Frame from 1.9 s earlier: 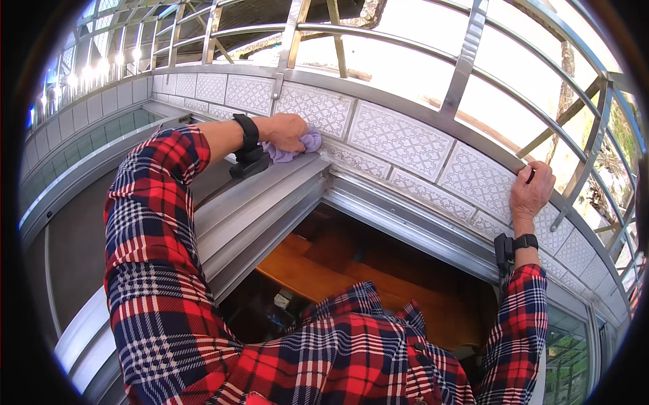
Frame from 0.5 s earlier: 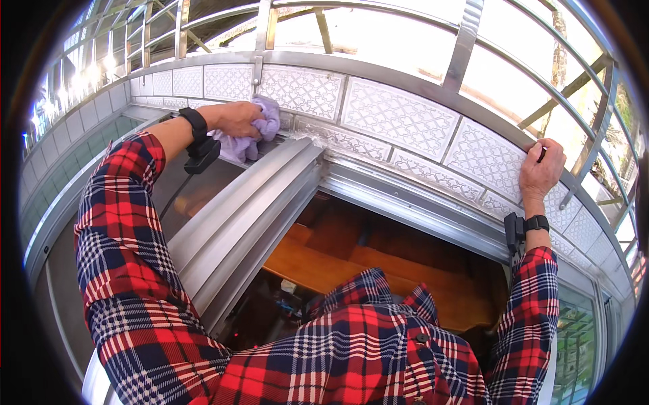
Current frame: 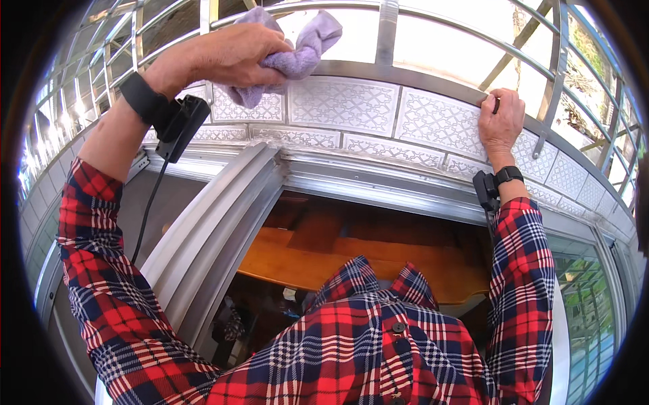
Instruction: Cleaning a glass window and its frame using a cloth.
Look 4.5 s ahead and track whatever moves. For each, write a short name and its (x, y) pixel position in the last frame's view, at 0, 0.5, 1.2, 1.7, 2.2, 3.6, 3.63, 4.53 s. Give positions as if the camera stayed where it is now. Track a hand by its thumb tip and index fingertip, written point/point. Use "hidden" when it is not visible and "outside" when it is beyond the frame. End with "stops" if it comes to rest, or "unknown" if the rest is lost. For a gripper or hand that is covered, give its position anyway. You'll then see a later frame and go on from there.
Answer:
purple cleaning cloth: (284, 59) (349, 129) (411, 138) (411, 138) (403, 128) (502, 127) (501, 126) (429, 148)
left hand: (278, 78)/(276, 65) (382, 154)/(376, 150) (424, 55)/(427, 39) (361, 38)/(352, 42) (370, 46)/(356, 48) (370, 58)/(348, 58) (369, 58)/(346, 59) (374, 86)/(350, 73)
right hand: (490, 95)/(493, 94) (491, 89)/(494, 89) (490, 84)/(496, 84) (494, 81)/(499, 81) (410, 170)/(426, 140) (485, 172)/(495, 161) (478, 173)/(488, 161) (392, 202)/(384, 192)

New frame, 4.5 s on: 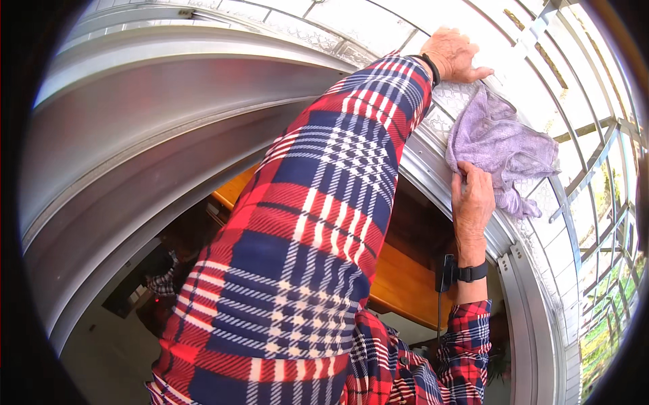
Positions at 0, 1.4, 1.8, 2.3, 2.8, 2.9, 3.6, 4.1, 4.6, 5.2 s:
purple cleaning cloth: (499, 147) (521, 168) (537, 158) (518, 162) (518, 154) (518, 148) (511, 136) (534, 162) (515, 159) (513, 143)
left hand: (484, 73)/(463, 51) (482, 56)/(464, 42) (486, 55)/(466, 41) (484, 56)/(465, 43) (485, 53)/(467, 40) (484, 53)/(466, 39) (487, 53)/(470, 39) stops
right hand: (454, 175)/(457, 161) (521, 205)/(521, 204) (528, 206)/(532, 206) (514, 214)/(516, 212) (500, 183)/(502, 181) (508, 166)/(506, 166) (489, 172)/(490, 171) (566, 191)/(565, 195) (506, 202)/(507, 199) (487, 163)/(490, 157)

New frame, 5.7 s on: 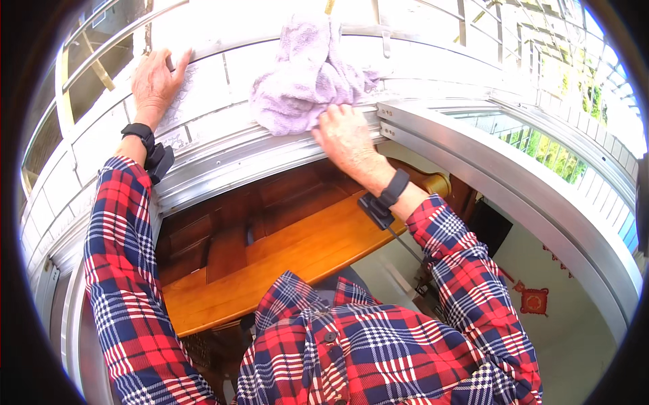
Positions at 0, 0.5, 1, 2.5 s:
purple cleaning cloth: (306, 79) (311, 79) (272, 76) (316, 73)
right hand: (318, 130)/(323, 121) (341, 106)/(347, 105) (227, 149)/(226, 146) (325, 103)/(333, 89)

